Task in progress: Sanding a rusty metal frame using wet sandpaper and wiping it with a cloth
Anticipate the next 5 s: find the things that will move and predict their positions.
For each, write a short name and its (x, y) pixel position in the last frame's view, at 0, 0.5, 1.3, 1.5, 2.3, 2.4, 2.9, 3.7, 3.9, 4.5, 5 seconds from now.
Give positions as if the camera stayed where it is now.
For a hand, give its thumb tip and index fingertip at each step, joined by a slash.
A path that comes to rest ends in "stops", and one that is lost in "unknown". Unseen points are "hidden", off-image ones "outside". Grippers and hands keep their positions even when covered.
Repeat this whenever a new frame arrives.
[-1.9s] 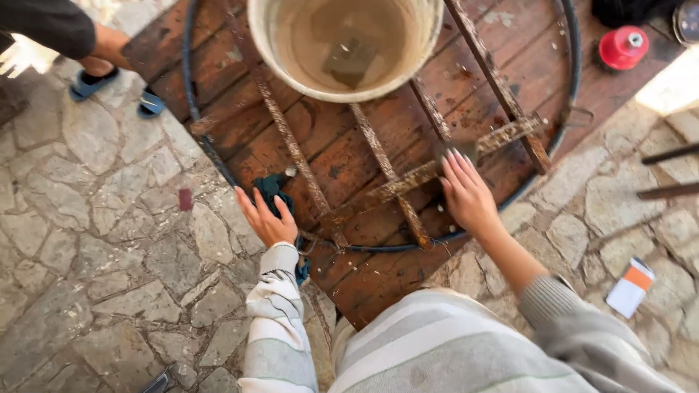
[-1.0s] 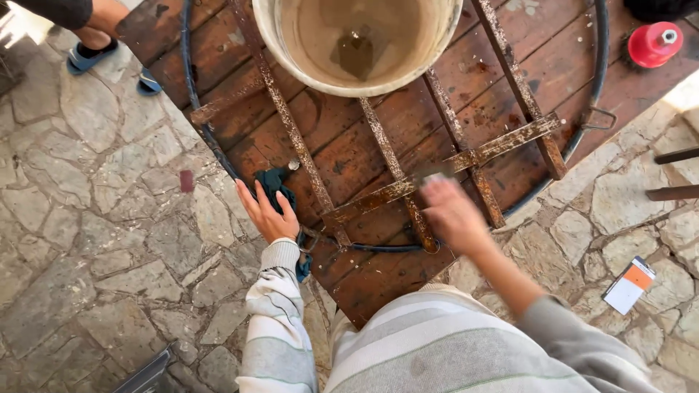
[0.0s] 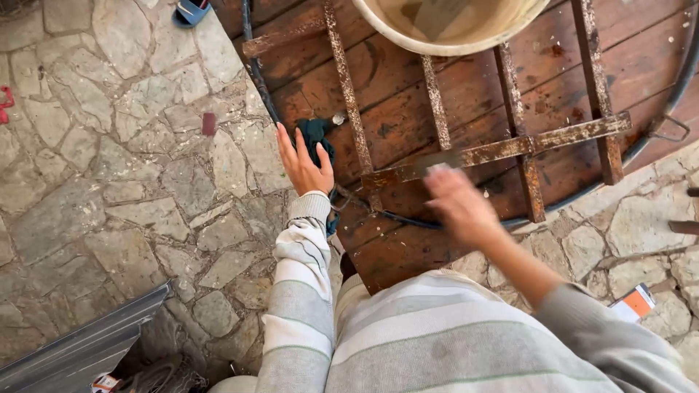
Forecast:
dark sandpaper sheet: (439, 165) (411, 147) (386, 170) (392, 160) (389, 174) (419, 151) outside outside outside (474, 153) (518, 139)
right hand: (433, 200)/(425, 188) (398, 182)/(391, 167) (376, 210)/(370, 189) (380, 194)/(374, 173) (390, 207)/(375, 195) (423, 179)/(415, 166) outside outside outside (465, 185)/(455, 179) (488, 160)/(498, 140)

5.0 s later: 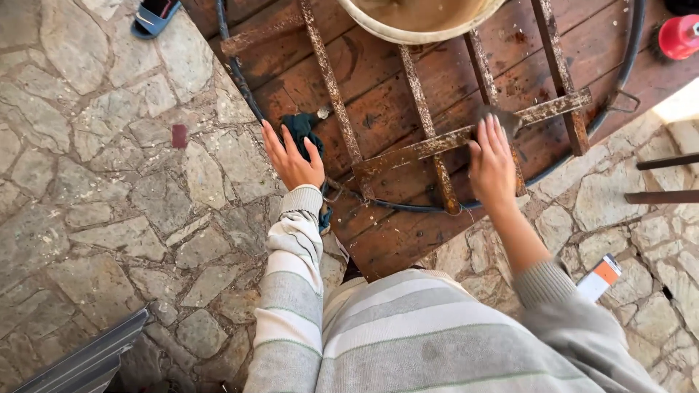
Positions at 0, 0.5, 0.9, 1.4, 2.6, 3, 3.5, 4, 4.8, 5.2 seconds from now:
dark sandpaper sheet: (497, 121) (403, 153) (401, 160) (401, 152) (373, 154) (369, 169) (393, 148) (404, 156) (474, 144) (445, 145)
right hand: (471, 144)/(479, 124) (381, 182)/(384, 161) (395, 192)/(382, 184) (381, 176)/(380, 160) (358, 182)/(357, 163) (356, 199)/(355, 178) (376, 175)/(374, 165) (390, 188)/(385, 175) (442, 160)/(448, 147) (418, 169)/(420, 156)

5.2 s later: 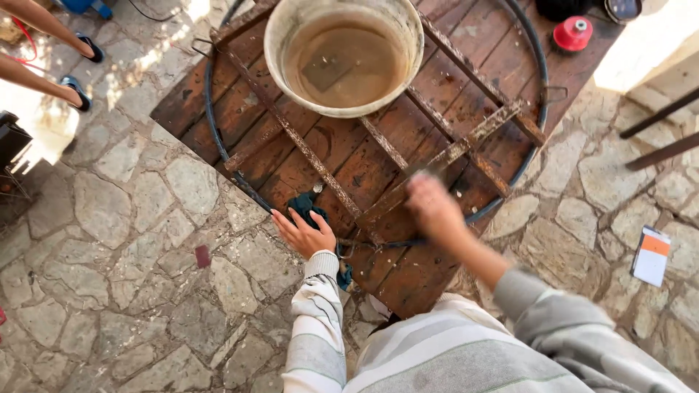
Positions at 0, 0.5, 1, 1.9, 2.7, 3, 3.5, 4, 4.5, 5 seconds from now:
dark sandpaper sheet: (425, 175) (375, 211) (432, 170) (370, 210) (413, 175) (398, 183) (420, 182) (398, 191) (473, 139) (422, 180)
right hand: (411, 202)/(409, 190) (362, 243)/(361, 224) (417, 188)/(420, 172) (368, 237)/(361, 225) (402, 198)/(401, 180) (389, 210)/(387, 202) (414, 212)/(409, 198) (393, 218)/(386, 210) (457, 159)/(461, 144) (414, 208)/(412, 196)

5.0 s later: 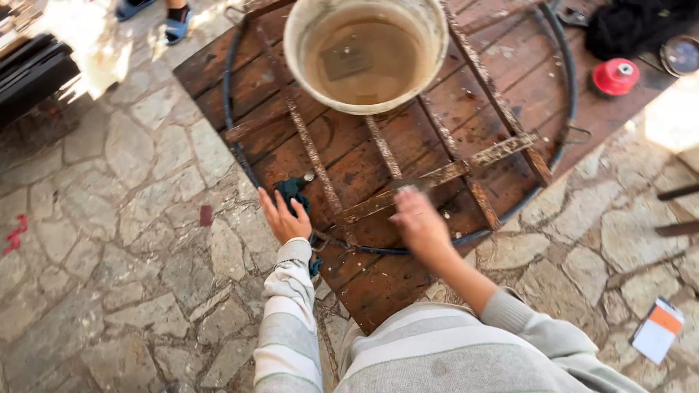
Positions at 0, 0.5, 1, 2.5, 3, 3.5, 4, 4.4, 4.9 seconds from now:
dark sandpaper sheet: (410, 190) (404, 191) (404, 190) (406, 188) (452, 155) (405, 175) (508, 144) (455, 169) (393, 187)
right hand: (395, 215)/(396, 203) (388, 217)/(390, 196) (389, 216)/(390, 196) (394, 213)/(393, 194) (435, 172)/(435, 167) (396, 205)/(393, 186) (494, 168)/(489, 154) (444, 194)/(440, 187) (387, 216)/(380, 201)

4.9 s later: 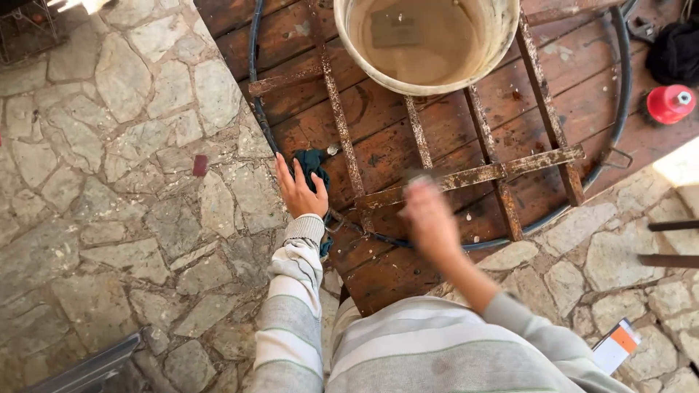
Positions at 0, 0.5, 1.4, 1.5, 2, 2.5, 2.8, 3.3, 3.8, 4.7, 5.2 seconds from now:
dark sandpaper sheet: (423, 180) (436, 187) (375, 198) (431, 194) (375, 192) (417, 183) (402, 185) (379, 199) (360, 191) (370, 186) (413, 187)
right hand: (410, 210)/(407, 193) (427, 215)/(424, 200) (359, 230)/(360, 210) (408, 217)/(412, 200) (360, 221)/(362, 197) (400, 204)/(404, 185) (389, 207)/(389, 188) (374, 227)/(369, 214) (349, 225)/(345, 204) (356, 214)/(354, 197) (395, 209)/(398, 191)

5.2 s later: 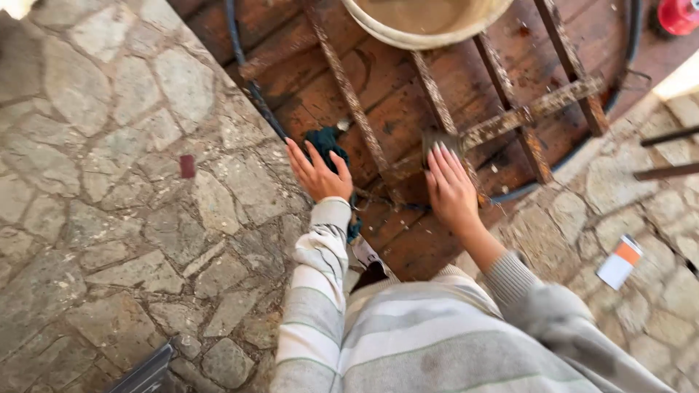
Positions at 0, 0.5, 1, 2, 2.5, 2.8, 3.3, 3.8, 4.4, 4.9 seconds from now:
dark sandpaper sheet: (441, 148) (409, 166) (418, 148) (475, 132) (540, 138) (638, 128) outside outside outside outside
dark teal cloth: (324, 150) (327, 149) (326, 150) (308, 190) (326, 343) (381, 315) (626, 190) (541, 89) (508, 105) (485, 115)
left hand: (332, 153)/(308, 141) (331, 151)/(307, 139) (332, 151)/(307, 140) (283, 196)/(280, 189) (315, 345)/(296, 346) unknown
right hand: (425, 174)/(426, 155) (403, 191)/(400, 172) (409, 176)/(405, 157) (460, 149)/(460, 133) (581, 115)/(549, 120) (684, 103)/(658, 113) outside outside outside outside

